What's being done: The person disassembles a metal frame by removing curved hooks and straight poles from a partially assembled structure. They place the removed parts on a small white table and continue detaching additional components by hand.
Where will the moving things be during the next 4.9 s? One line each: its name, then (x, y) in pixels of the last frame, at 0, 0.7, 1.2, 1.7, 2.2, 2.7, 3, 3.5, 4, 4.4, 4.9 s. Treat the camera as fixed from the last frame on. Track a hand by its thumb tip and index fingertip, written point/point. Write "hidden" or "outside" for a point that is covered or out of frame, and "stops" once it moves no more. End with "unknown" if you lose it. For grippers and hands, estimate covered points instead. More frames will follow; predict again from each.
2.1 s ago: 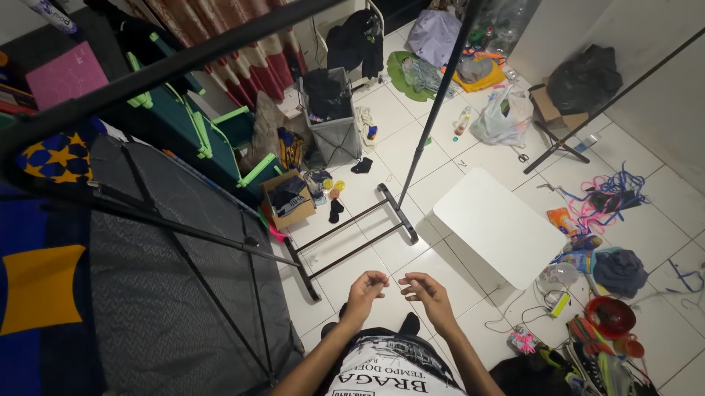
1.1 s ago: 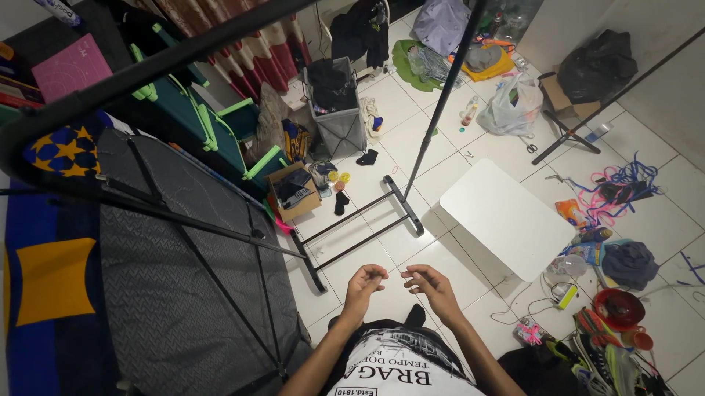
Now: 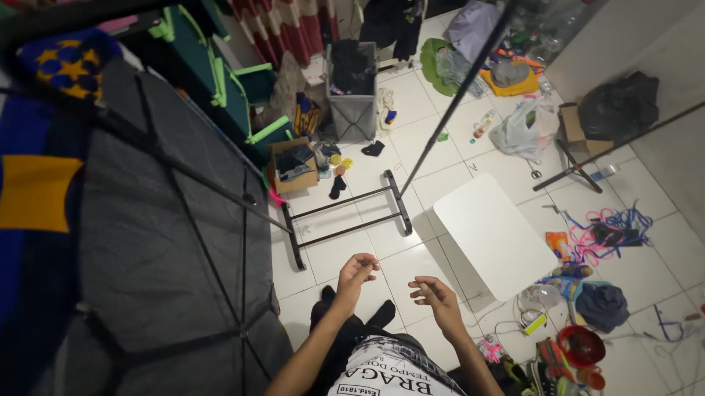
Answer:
black curved corner connector with hook: (11, 38) (11, 38) (11, 38) (11, 38) (11, 38) (11, 38) outside (23, 44) (37, 50) (36, 52) outside
long straight black crossbar pole: (121, 6) (121, 6) (121, 6) (121, 6) (121, 6) (121, 6) outside outside outside outside outside
left hand: (370, 266)/(373, 261) (297, 264)/(300, 261) (275, 237)/(276, 231) (261, 172)/(263, 168) (241, 163)/(243, 159) (104, 109)/(99, 100) (16, 32)/outside (61, 16)/outside (78, 25)/(50, 9) (79, 31)/(52, 12) outside
right hand: (424, 286)/(415, 280) (350, 269)/(345, 267) (303, 221)/(299, 219) (289, 160)/(283, 161) (262, 142)/(257, 149) (165, 111)/(153, 102) (88, 47)/(61, 18) (95, 40)/(105, 8) (123, 28)/(82, 17) (112, 38)/(95, 4) (88, 36)/(95, 21)

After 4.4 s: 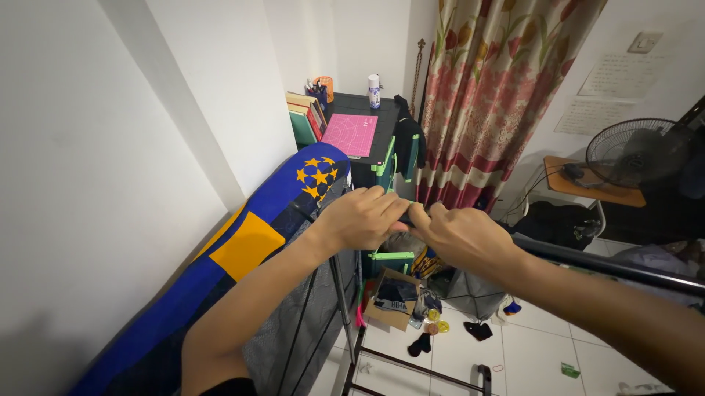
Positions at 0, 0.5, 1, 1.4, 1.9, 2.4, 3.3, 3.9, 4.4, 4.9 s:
black curved corner connector with hook: (358, 211) (344, 207) (367, 222) (341, 220) (355, 225) (357, 228) (384, 215) (383, 215) (329, 221) (330, 222)
long straight black crossbar pole: (573, 257) (550, 252) (527, 252) (518, 257) (498, 248) stops
left hand: (406, 227)/(398, 207) (367, 223)/(354, 176) (393, 239)/(383, 215) (348, 230)/(344, 215) (360, 259)/(354, 252) (363, 251)/(360, 251) (368, 254)/(365, 258) (370, 256)/(359, 233) (332, 258)/(323, 237) (321, 255)/(302, 228)
right hand: (418, 235)/(426, 212) (412, 236)/(418, 222) (403, 252)/(428, 256) (396, 253)/(420, 251) (360, 267)/(366, 240) (320, 217)/(322, 236) (337, 201)/(337, 215) (344, 217)/(346, 215) (383, 280)/(384, 256) (417, 312)/(416, 292)

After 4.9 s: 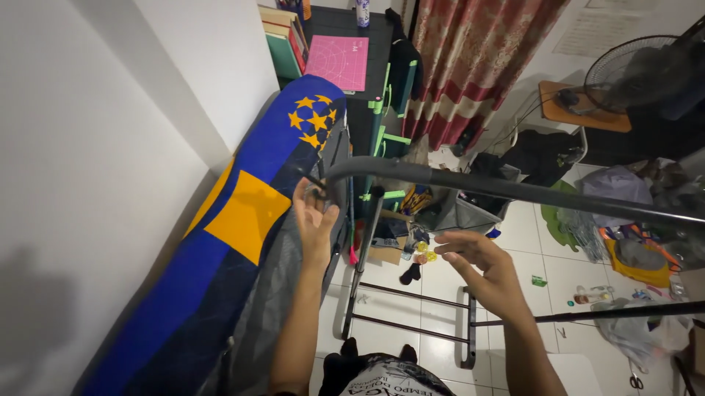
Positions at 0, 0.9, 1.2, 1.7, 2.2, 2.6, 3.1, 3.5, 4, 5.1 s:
black curved corner connector with hook: (342, 168) (333, 160) (342, 201) (353, 213) (339, 231) (338, 256) (330, 261) (351, 227) (338, 242) (355, 242)
long straight black crossbar pole: (573, 201) (573, 201) (574, 239) (565, 237) (563, 237) (576, 247) (584, 249) (599, 248) (621, 251) (623, 254)
left hand: (338, 206)/(309, 178) (343, 171)/(338, 150) (350, 202)/(344, 191) (353, 213)/(350, 212) (331, 287)/(306, 268) (344, 328)/(312, 277) (318, 265)/(241, 177) (363, 232)/(356, 197) (373, 264)/(339, 222) (295, 300)/(341, 271)
right hand: (449, 257)/(445, 237) (423, 236)/(424, 221) (403, 230)/(422, 192) (413, 236)/(442, 212) (436, 225)/(452, 221) (434, 215)/(446, 222) (440, 224)/(455, 235) (446, 226)/(444, 214) (440, 224)/(448, 223) (454, 231)/(451, 218)

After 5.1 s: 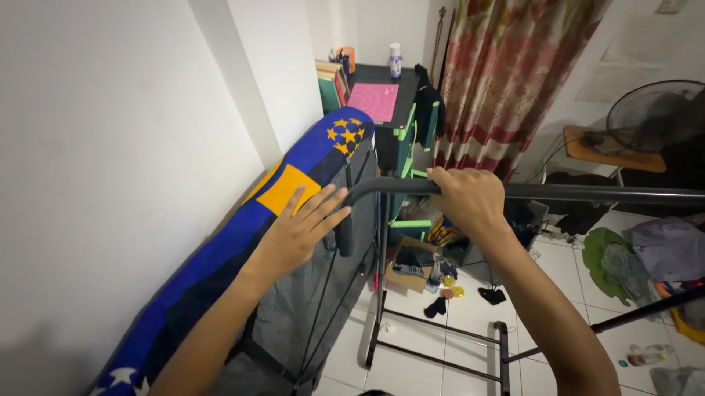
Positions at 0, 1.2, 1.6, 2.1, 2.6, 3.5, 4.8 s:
black curved corner connector with hook: (359, 189) (338, 182) (360, 195) (353, 213) (330, 229) (335, 224) (335, 289)
long straight black crossbar pole: (562, 192) (566, 194) (569, 197) (558, 198) (546, 201) (542, 205) (558, 218)
left hand: (312, 231)/(347, 208) (379, 205)/(365, 197) (389, 206)/(381, 191) (394, 216)/(385, 189) (381, 221)/(378, 202) (388, 214)/(388, 201) (348, 236)/(358, 242)
right hand: (438, 188)/(435, 177) (432, 198)/(429, 185) (399, 215)/(418, 195) (407, 217)/(411, 192) (401, 226)/(398, 195) (403, 220)/(399, 198) (414, 237)/(413, 204)

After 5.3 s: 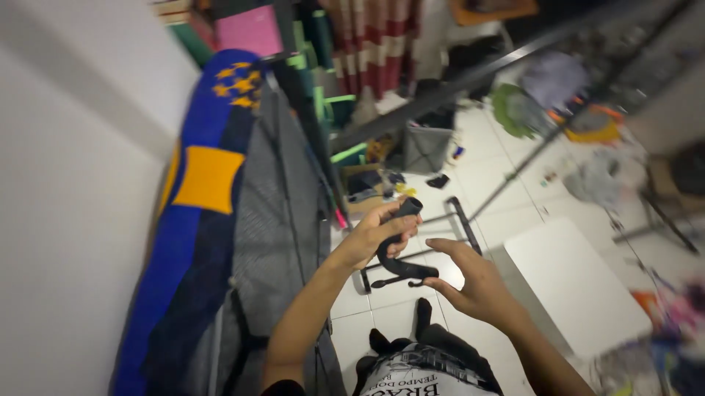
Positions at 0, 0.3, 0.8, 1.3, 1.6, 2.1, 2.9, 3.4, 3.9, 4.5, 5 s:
black curved corner connector with hook: (387, 256) (441, 259) (525, 298) (562, 305) (558, 285) (563, 264) (587, 275) (588, 279) (574, 282) stops
left hand: (411, 218)/(418, 221) (501, 217)/(503, 226) (605, 275)/(607, 279) (569, 307)/(563, 293) (573, 285)/(568, 277) (585, 256)/(578, 250) (601, 263)/(595, 253) (603, 266)/(606, 252) (595, 268)/(599, 261) (608, 252)/(608, 253) (603, 254)/(603, 254)
right hand: (424, 284)/(430, 244) (492, 303)/(506, 277) (587, 355)/(599, 342) (590, 333)/(599, 333) (587, 301)/(596, 302) (589, 270)/(599, 273) (605, 270)/(610, 274) (603, 270)/(607, 276) (598, 270)/(607, 271) (632, 278)/(636, 273) (619, 286)/(621, 278)

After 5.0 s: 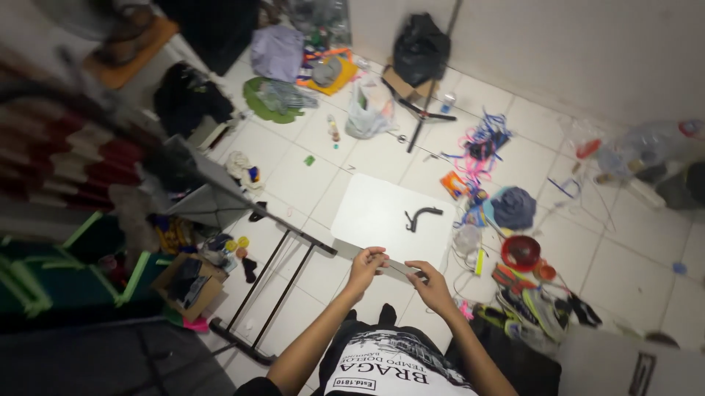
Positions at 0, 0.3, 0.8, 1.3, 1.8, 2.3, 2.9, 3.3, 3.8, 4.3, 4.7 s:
long straight black crossbar pole: outside outside outside outside outside (26, 348) (6, 351) (4, 360) outside outside outside
left hand: (382, 255)/(384, 250) (359, 286)/(361, 279) (265, 344)/(265, 333) (153, 376)/(150, 365) (29, 321)/(7, 308) outside outside (2, 198)/outside outside outside outside
right hand: (409, 274)/(407, 262) (392, 289)/(388, 279) (300, 324)/(291, 316) (183, 333)/(175, 336) (57, 206)/(22, 199) outside/(20, 132) outside/(11, 120) outside outside outside outside

